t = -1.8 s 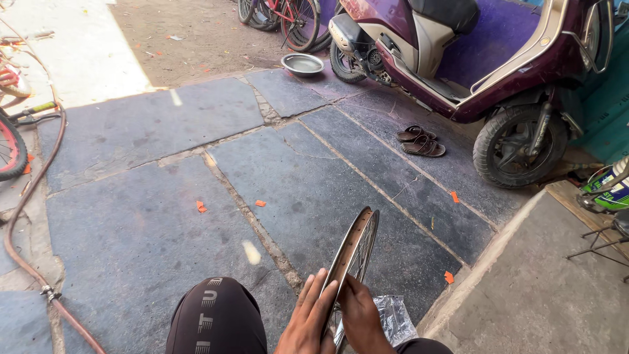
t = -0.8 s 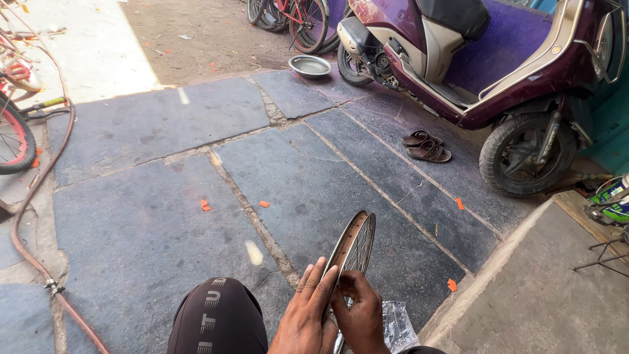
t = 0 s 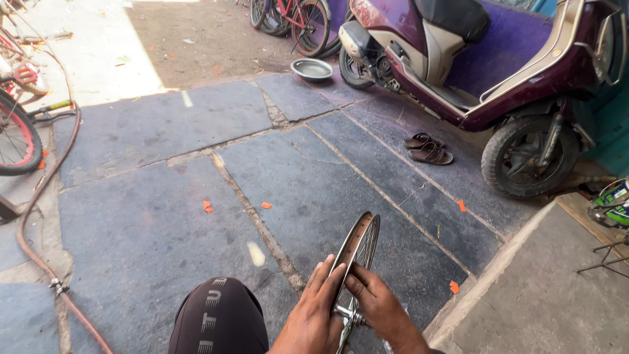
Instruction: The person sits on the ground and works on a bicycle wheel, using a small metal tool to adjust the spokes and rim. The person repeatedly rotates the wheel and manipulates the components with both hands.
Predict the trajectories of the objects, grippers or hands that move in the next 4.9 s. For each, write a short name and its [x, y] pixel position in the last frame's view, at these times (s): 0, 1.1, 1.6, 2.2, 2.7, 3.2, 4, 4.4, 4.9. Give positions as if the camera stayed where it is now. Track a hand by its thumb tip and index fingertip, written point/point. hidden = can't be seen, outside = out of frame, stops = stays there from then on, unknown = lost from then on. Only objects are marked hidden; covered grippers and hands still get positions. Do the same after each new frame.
left hand: [330, 317]/[340, 264] [330, 315]/[336, 265] [322, 320]/[331, 267] [313, 346]/[329, 291] [326, 323]/[339, 263] [328, 318]/[339, 269] [316, 345]/[337, 291] [331, 321]/[341, 264] [328, 321]/[341, 266]
right hand: [349, 275]/[338, 265] [345, 280]/[340, 271] [330, 285]/[336, 281] [344, 297]/[339, 288] [341, 285]/[342, 261] [334, 274]/[346, 278] [348, 291]/[334, 293] [342, 278]/[352, 271] [343, 289]/[346, 278]

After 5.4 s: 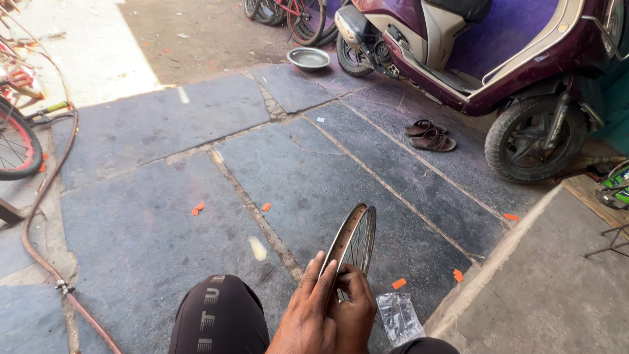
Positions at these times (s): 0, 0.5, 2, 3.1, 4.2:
spoked metal bicycle wheel: [348, 267] [350, 271] [358, 268] [366, 258] [369, 252]
left hand: [319, 318]/[331, 263] [327, 321]/[337, 266] [325, 297]/[329, 280] [333, 279]/[333, 261] [353, 278]/[347, 274]
right hand: [329, 283]/[336, 276] [345, 266]/[332, 264] [342, 287]/[337, 278] [347, 270]/[351, 273] [348, 262]/[361, 260]

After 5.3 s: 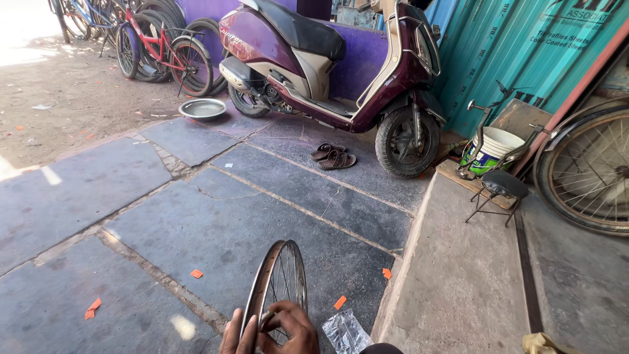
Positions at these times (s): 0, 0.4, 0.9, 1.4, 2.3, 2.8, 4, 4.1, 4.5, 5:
spoked metal bicycle wheel: [277, 297] [279, 297] [279, 294] [279, 293] [276, 302] [276, 311] [274, 311] [278, 308] [275, 311] [272, 308]
small metal spoke wrench: [265, 319] hidden hidden hidden hidden hidden [278, 316] [280, 350] hidden hidden
left hand: [254, 333]/[252, 314] [257, 333]/[255, 315] [257, 328]/[255, 306] [258, 329]/[257, 308] [261, 343]/[259, 325] outside/[253, 309] outside/[253, 341] outside/[255, 340] outside/[257, 319] outside/[253, 314]
right hand: [263, 334]/[272, 327] [263, 331]/[256, 326] [263, 323]/[257, 306] [257, 310]/[270, 311] [265, 334]/[262, 328] [262, 329]/[252, 318] [277, 322]/[279, 317] [271, 340]/[273, 331] [267, 319]/[260, 309] [251, 326]/[255, 315]

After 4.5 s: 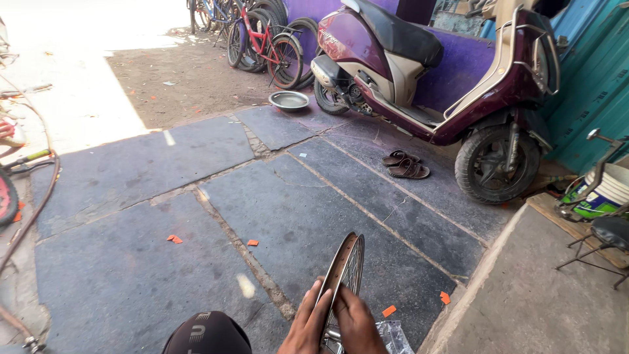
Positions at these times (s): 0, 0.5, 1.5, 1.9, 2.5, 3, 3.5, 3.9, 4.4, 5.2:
left hand: [320, 336]/[326, 292] [316, 330]/[324, 286] [323, 338]/[327, 291] [314, 335]/[321, 283] [312, 338]/[320, 284] [316, 343]/[326, 287] [311, 342]/[320, 287] [311, 340]/[321, 286] [308, 339]/[317, 286] [308, 345]/[316, 288]
right hand: [335, 294]/[328, 285] [321, 296]/[324, 287] [337, 291]/[325, 289] [322, 287]/[334, 290] [321, 298]/[329, 289] [338, 289]/[324, 290] [324, 301]/[320, 284] [320, 291]/[332, 291] [316, 289]/[330, 294] [323, 294]/[323, 289]

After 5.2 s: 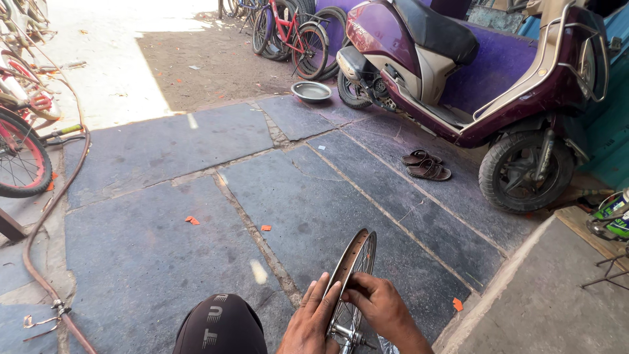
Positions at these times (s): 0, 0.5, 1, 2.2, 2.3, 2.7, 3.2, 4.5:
left hand: [321, 336]/[334, 281] [329, 326]/[333, 303] [335, 320]/[339, 273] [328, 326]/[330, 307] [330, 329]/[333, 311] [333, 321]/[334, 300] [327, 321]/[336, 283] [341, 314]/[343, 279]
right hand: [341, 288]/[340, 282] [337, 315]/[337, 305] [353, 287]/[345, 273] [347, 287]/[349, 282] [351, 291]/[356, 284] [352, 305]/[344, 297] [338, 289]/[350, 282] [356, 280]/[344, 279]

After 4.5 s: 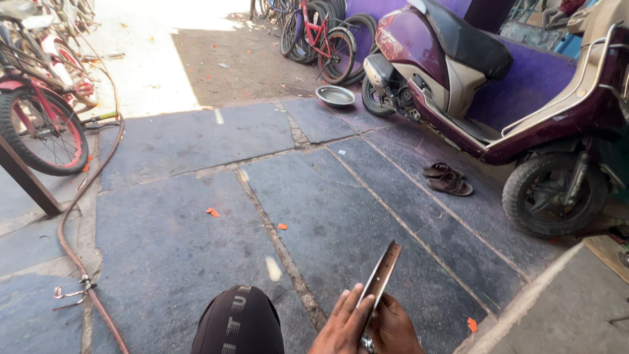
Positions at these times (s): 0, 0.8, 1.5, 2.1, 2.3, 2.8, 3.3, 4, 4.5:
spoked metal bicycle wheel: [376, 293] [374, 301] [377, 308] [375, 302] stops
left hand: [363, 330]/[368, 294] [367, 338]/[363, 306] [357, 349]/[361, 328] [359, 343]/[370, 292] [357, 343]/[367, 293] [352, 347]/[365, 296] [358, 335]/[362, 309] [355, 341]/[367, 291] [346, 347]/[358, 304]
right hand: [378, 297]/[365, 294] [359, 308]/[374, 319] [364, 342]/[364, 329] [367, 311]/[370, 288] [361, 304]/[368, 298] [370, 303]/[367, 292] [372, 318]/[366, 306] [365, 294]/[378, 309] [384, 309]/[386, 306]

